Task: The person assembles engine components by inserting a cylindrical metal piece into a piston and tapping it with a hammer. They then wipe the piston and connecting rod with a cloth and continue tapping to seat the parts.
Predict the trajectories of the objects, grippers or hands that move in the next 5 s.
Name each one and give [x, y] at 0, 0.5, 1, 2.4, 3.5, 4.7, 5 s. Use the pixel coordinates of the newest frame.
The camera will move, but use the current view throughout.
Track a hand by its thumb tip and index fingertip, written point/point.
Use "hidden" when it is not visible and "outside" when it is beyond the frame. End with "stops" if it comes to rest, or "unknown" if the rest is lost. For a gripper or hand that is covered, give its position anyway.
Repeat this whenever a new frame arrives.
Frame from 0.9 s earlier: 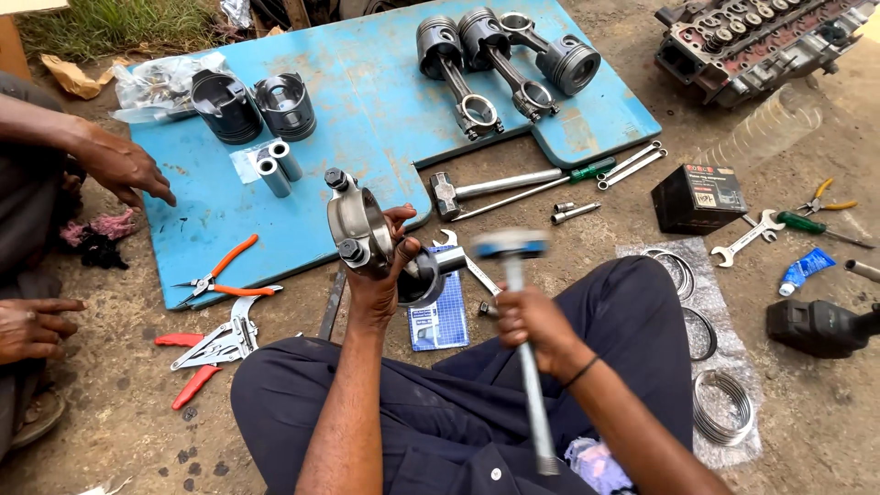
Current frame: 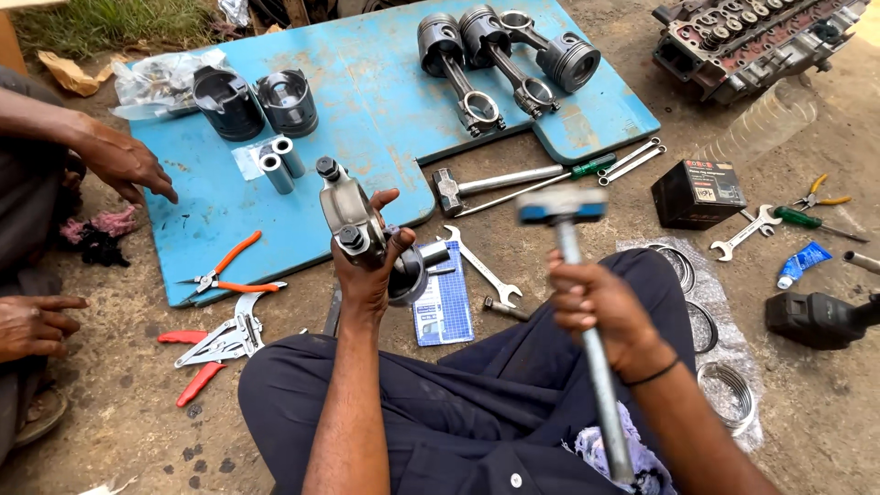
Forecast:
piston with connecting rod: [377, 247] [377, 242] [378, 257] [352, 253] [351, 253] [351, 253] [358, 254]
blue-headed hammer with steel handle: [588, 323] [541, 330] [552, 314] [498, 327] [495, 316] [519, 392] [511, 383]
left hand: [414, 233]/[389, 196] [412, 238]/[379, 200] [401, 246]/[373, 218] [350, 232]/[339, 207] [332, 235]/[331, 222] [379, 240]/[352, 220] [371, 249]/[358, 237]
right hand: [560, 265]/[559, 261] [501, 295]/[501, 292] [553, 272]/[552, 266] [471, 302]/[480, 291] [469, 310]/[481, 300] [501, 393]/[521, 398] [487, 362]/[531, 369]

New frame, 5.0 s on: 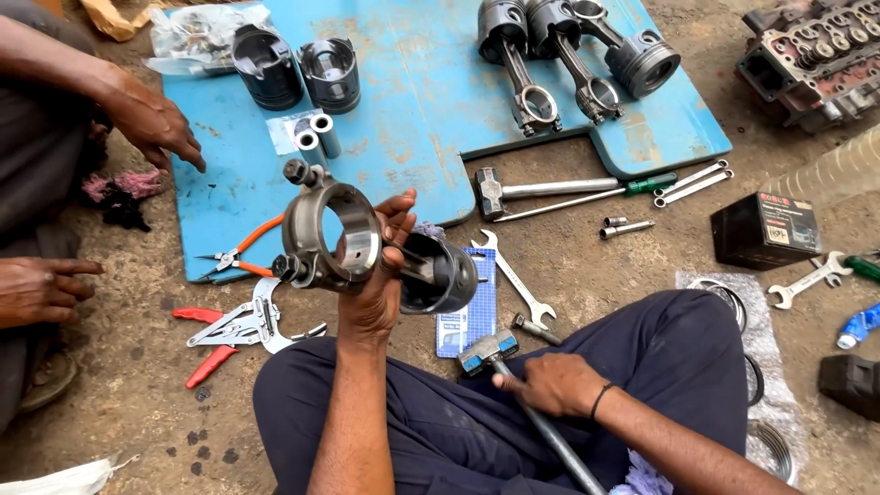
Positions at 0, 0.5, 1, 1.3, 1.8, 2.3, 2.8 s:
blue-headed hammer with steel handle: [533, 412] [523, 407] [523, 407] [523, 407] [523, 407] [522, 408] [616, 377]
large dark steel bolt: [536, 329] [529, 329] [534, 255] [509, 258] [504, 264] [457, 276] hidden
left hand: [401, 252]/[386, 235] [398, 253]/[390, 232] [354, 229]/[361, 208] [355, 230]/[370, 212] [355, 237]/[368, 213] [341, 237]/[362, 222] [380, 235]/[369, 218]
right hand: [501, 376]/[546, 388] [542, 337]/[552, 323] [527, 263]/[528, 257] [502, 265]/[510, 249] [499, 274]/[507, 256] [506, 373]/[525, 344] [593, 326]/[587, 328]

